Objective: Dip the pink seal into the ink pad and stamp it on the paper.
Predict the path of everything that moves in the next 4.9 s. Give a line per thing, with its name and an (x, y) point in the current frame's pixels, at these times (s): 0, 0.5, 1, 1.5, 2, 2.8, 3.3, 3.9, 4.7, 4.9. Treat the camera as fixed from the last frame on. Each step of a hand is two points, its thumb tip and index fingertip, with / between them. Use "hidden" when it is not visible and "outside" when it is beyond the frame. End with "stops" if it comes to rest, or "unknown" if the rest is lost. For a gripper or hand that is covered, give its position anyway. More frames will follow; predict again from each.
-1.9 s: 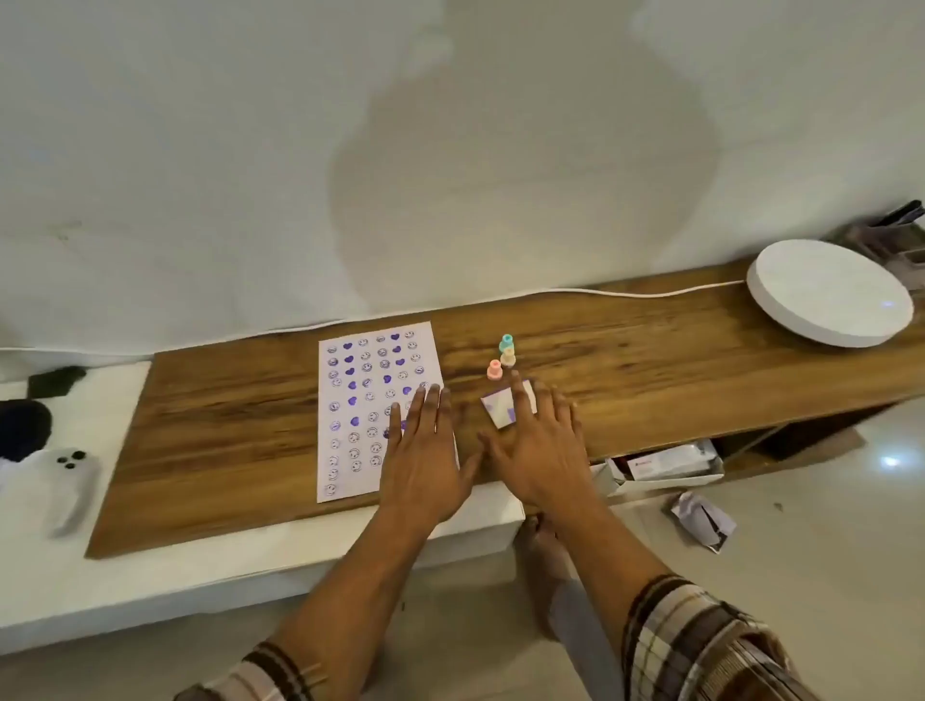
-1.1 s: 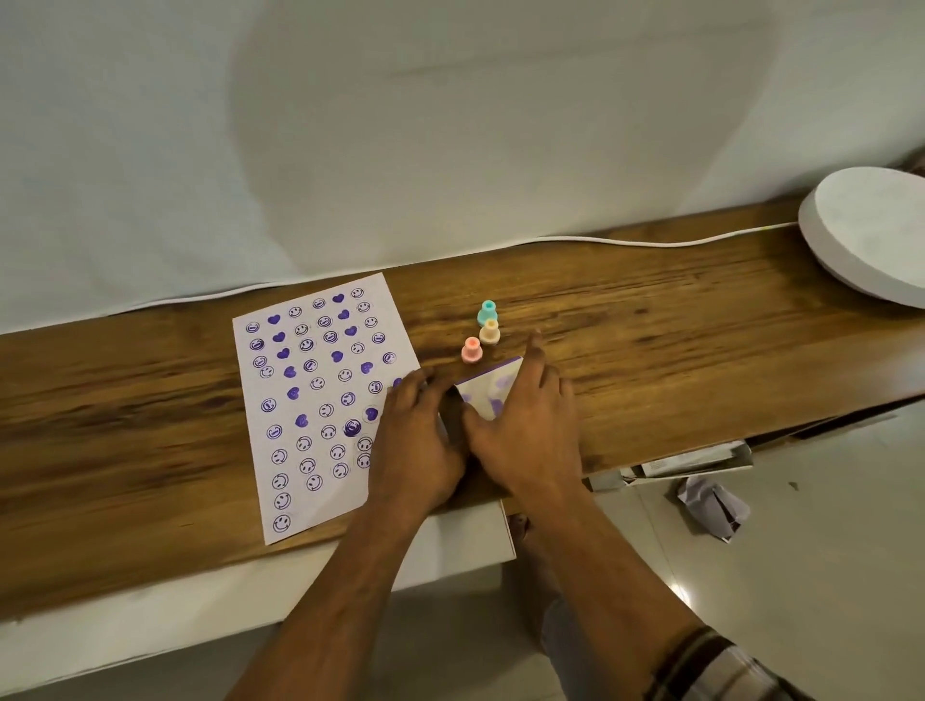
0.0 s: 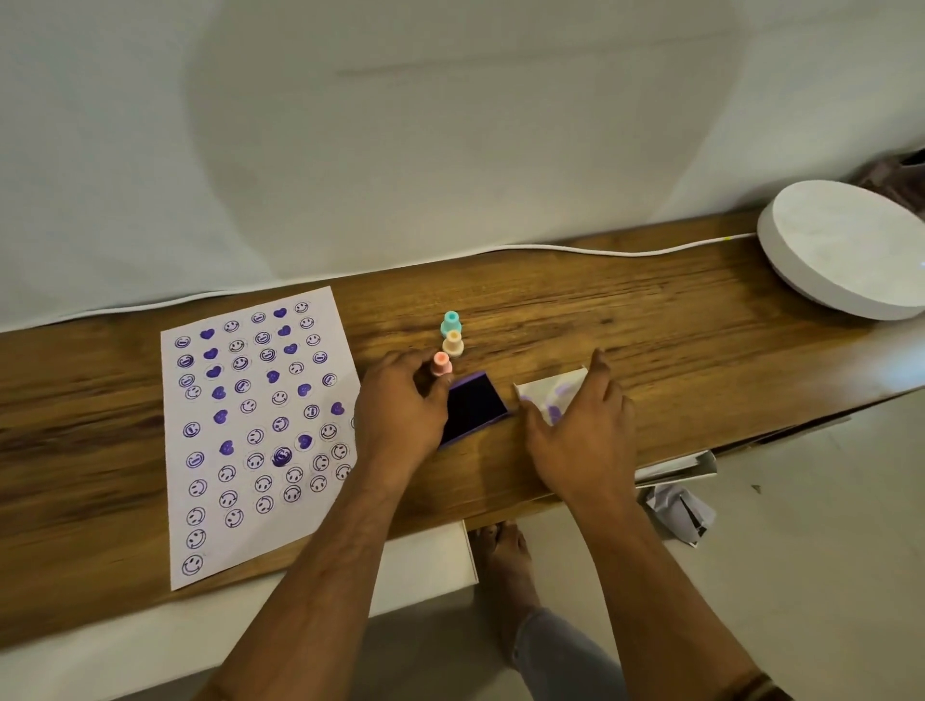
pink stamp: (441, 363) (423, 397) (390, 398) (414, 374) (460, 396) (363, 417) (211, 541) (211, 544) (317, 406) (297, 412)
pink stamp cap: (441, 373) (411, 406) (376, 405) (326, 393) (206, 412) (154, 410) (167, 424) (165, 423) (203, 422) (249, 420)
left hand: (449, 368)/(431, 347) (425, 402)/(419, 383) (375, 422)/(362, 388) (333, 401)/(323, 385) (218, 420)/(202, 407) (166, 422)/(155, 407) (176, 437)/(166, 425) (175, 433)/(165, 423) (202, 441)/(209, 412) (250, 442)/(239, 413)
right hand: (521, 397)/(598, 354) (422, 393)/(434, 370) (393, 400)/(390, 395) (419, 369)/(425, 364) (459, 391)/(466, 381) (346, 437)/(354, 416) (211, 548)/(211, 525) (213, 553)/(211, 536) (313, 417)/(331, 398) (296, 422)/(310, 394)

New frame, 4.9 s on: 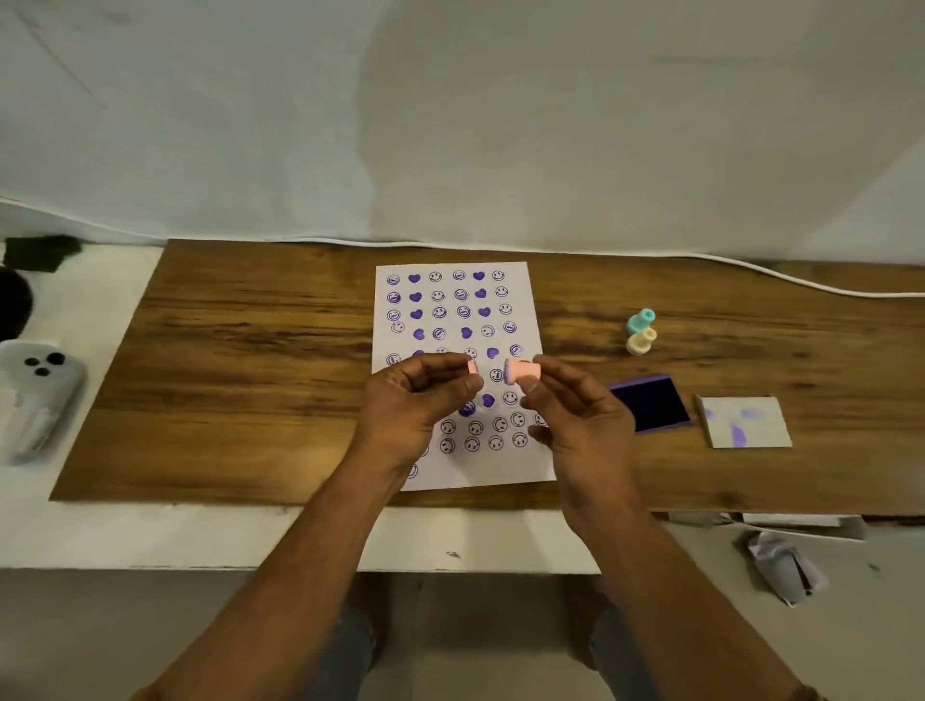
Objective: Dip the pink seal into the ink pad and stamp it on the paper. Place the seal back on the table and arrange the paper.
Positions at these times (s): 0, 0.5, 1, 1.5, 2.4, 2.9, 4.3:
pink stamp: (523, 371) (518, 368) (518, 371) (537, 359) (593, 355) stops
pink stamp cap: (473, 367) (494, 366) (499, 371) (521, 360) (589, 364) stops
white ink-stained ink pad lid: (744, 422) (744, 422) (744, 422) (744, 422) (744, 422) (734, 418) (638, 401)
left hand: (475, 387)/(467, 359) (498, 381)/(492, 356) (502, 384)/(494, 358) (509, 381)/(499, 346) (561, 387)/(558, 351) (583, 398)/(595, 365) (560, 390)/(575, 357)
right hand: (525, 380)/(538, 358) (521, 383)/(530, 354) (526, 387)/(530, 361) (546, 367)/(553, 346) (679, 389)/(722, 359) (714, 410)/(799, 379) (608, 414)/(684, 362)

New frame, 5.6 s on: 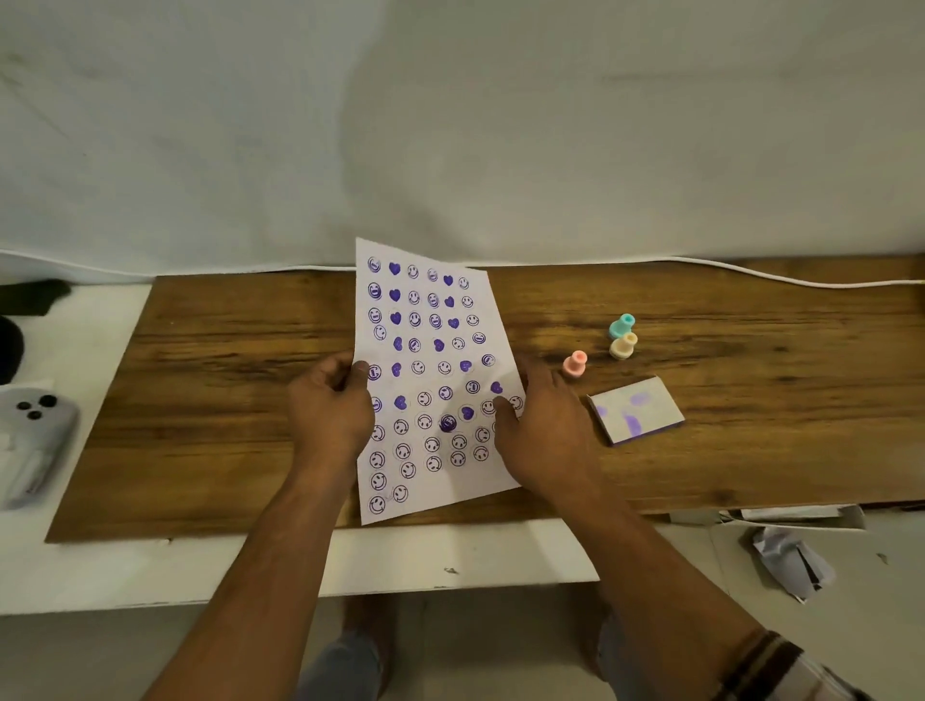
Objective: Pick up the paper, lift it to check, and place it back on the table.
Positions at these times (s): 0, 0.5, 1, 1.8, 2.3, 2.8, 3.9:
paper with smiley and heart prints: (434, 383) (430, 329) hidden hidden hidden hidden (436, 334)
left hand: (361, 365)/(370, 358) (278, 311)/(281, 297) unknown
right hand: (496, 399)/(512, 362) (583, 301)/(568, 294) unknown

